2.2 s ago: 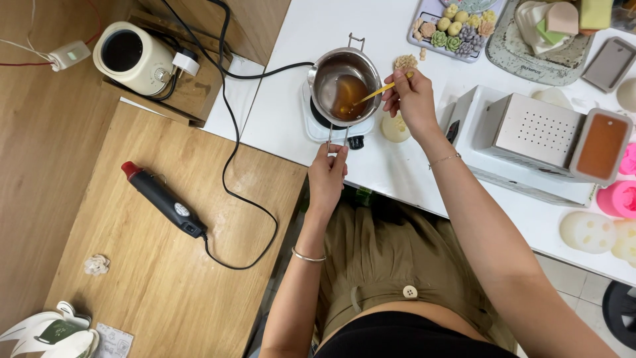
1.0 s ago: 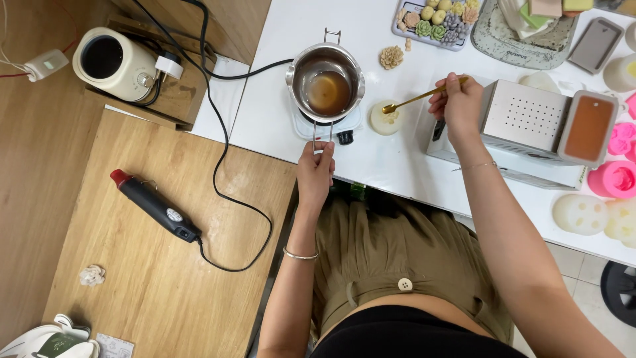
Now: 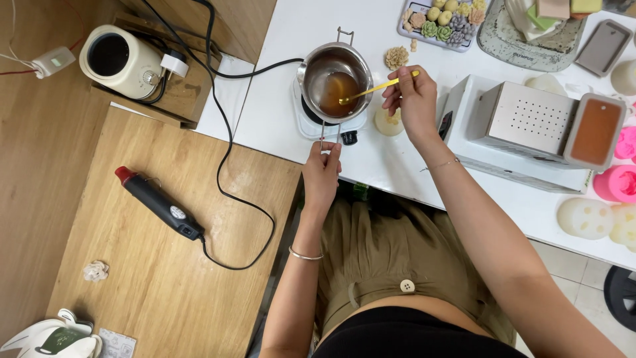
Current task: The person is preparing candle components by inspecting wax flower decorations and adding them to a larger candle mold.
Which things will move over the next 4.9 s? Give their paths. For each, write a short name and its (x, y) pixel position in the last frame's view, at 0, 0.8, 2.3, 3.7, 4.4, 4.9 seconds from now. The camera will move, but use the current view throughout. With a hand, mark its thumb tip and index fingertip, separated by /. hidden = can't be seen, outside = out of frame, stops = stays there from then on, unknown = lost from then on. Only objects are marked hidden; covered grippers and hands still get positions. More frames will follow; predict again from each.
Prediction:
long gold spoon: (377, 87) (383, 87) (393, 85) (426, 98) (407, 109) (400, 92)
round cream silicone flower mold: (389, 120) (389, 120) (389, 120) (389, 120) (389, 120) (386, 105)
right hand: (407, 65)/(395, 77) (418, 68)/(404, 80) (434, 67)/(418, 78) (462, 82)/(445, 92) (420, 99)/(413, 106) (411, 86)/(406, 92)

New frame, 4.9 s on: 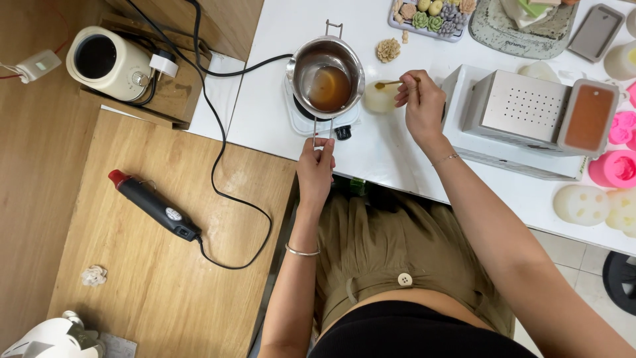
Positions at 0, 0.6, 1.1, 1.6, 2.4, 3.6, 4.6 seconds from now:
long gold spoon: (394, 83) (392, 95) (392, 108) (392, 108) (419, 107) (508, 101) (340, 93)
round cream silicone flower mold: (380, 96) (374, 95) (376, 100) (376, 100) (392, 102) (524, 102) (524, 102)
left hand: (333, 140)/(331, 146) (332, 140)/(331, 146) (329, 137)/(330, 142) (337, 140)/(304, 123) (379, 112)/(380, 73) (373, 128)/(364, 118) (262, 101)/(281, 99)
right hand: (404, 76)/(400, 82) (404, 95)/(400, 97) (401, 119)/(398, 116) (401, 119)/(397, 116) (442, 116)/(433, 113) (583, 114)/(559, 109) (412, 75)/(394, 78)

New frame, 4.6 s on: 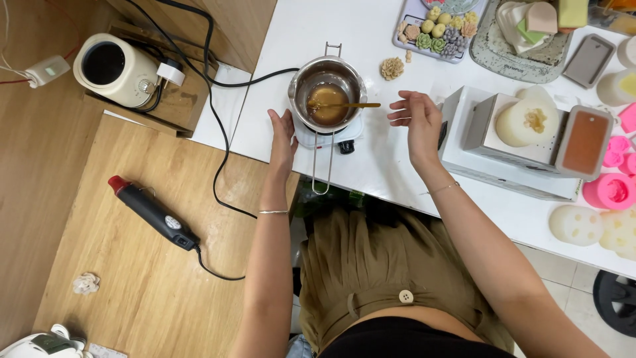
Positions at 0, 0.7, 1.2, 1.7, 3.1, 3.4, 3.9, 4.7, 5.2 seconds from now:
long gold spoon: (345, 105) (345, 105) (345, 105) (345, 105) (345, 105) (345, 105) (345, 105) (366, 97) (383, 96)
small white hot plate with black knob: (328, 122) (328, 122) (326, 123) (329, 124) (351, 120) stops
left hand: (269, 112)/(287, 110) (276, 118)/(282, 123) (296, 138)/(297, 140) (300, 140)/(300, 141) (331, 174)/(331, 174) (370, 173)/(373, 173) (382, 143)/(385, 148) (404, 198)/(410, 195) (330, 148)/(320, 143)
right hand: (416, 93)/(399, 95) (365, 124)/(362, 115) (360, 127)/(361, 127) (363, 129)/(363, 132) (381, 140)/(384, 143) (387, 139)/(386, 141) (411, 143)/(406, 142) (381, 92)/(382, 89) (403, 85)/(392, 91)

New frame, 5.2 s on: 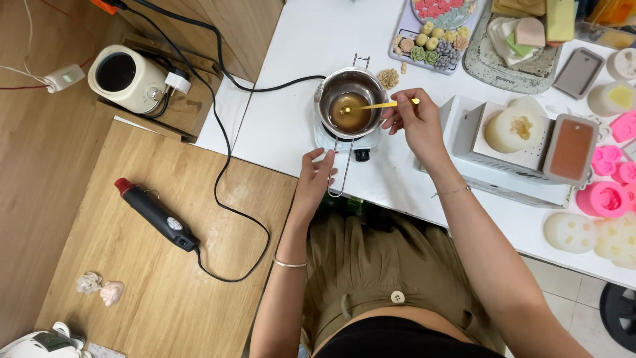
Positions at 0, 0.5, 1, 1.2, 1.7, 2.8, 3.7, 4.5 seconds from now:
long gold spoon: (382, 105) (389, 113) (389, 117) (398, 111) (494, 87) (603, 123) (390, 117) (442, 102)
left hand: (331, 154)/(322, 150) (351, 154)/(360, 164) (354, 155)/(360, 165) (354, 154)/(360, 164) (352, 154)/(358, 158) (353, 153)/(353, 156) (355, 156)/(354, 162) (351, 153)/(352, 157)
right hand: (400, 95)/(390, 100) (410, 95)/(401, 107) (421, 100)/(408, 111) (433, 97)/(419, 107) (559, 72)/(530, 85) outside/(625, 137) (420, 100)/(409, 111) (493, 88)/(475, 99)

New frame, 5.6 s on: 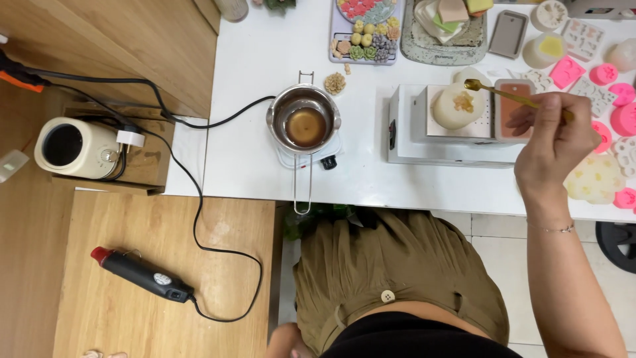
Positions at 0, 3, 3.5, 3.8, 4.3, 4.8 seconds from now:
long gold spoon: (517, 98) (327, 136) stops

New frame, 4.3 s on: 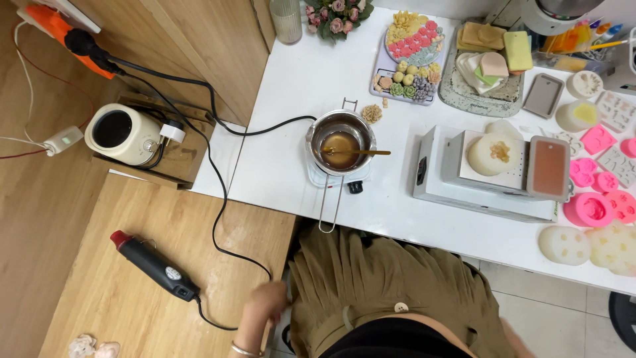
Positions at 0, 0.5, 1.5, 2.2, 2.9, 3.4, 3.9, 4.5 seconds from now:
long gold spoon: (357, 152) (357, 152) (375, 152) (378, 153) (538, 155) (543, 169) (420, 154) (377, 156)
left hand: (289, 305)/(284, 301) (325, 191)/(326, 203) (340, 196)/(342, 209) stops
right hand: (492, 313)/(488, 310) (380, 177)/(390, 154) (395, 140)/(383, 147) (410, 138)/(394, 148) (591, 156)/(563, 162) (589, 178)/(568, 180) (472, 148)/(452, 150) (396, 143)/(383, 152)

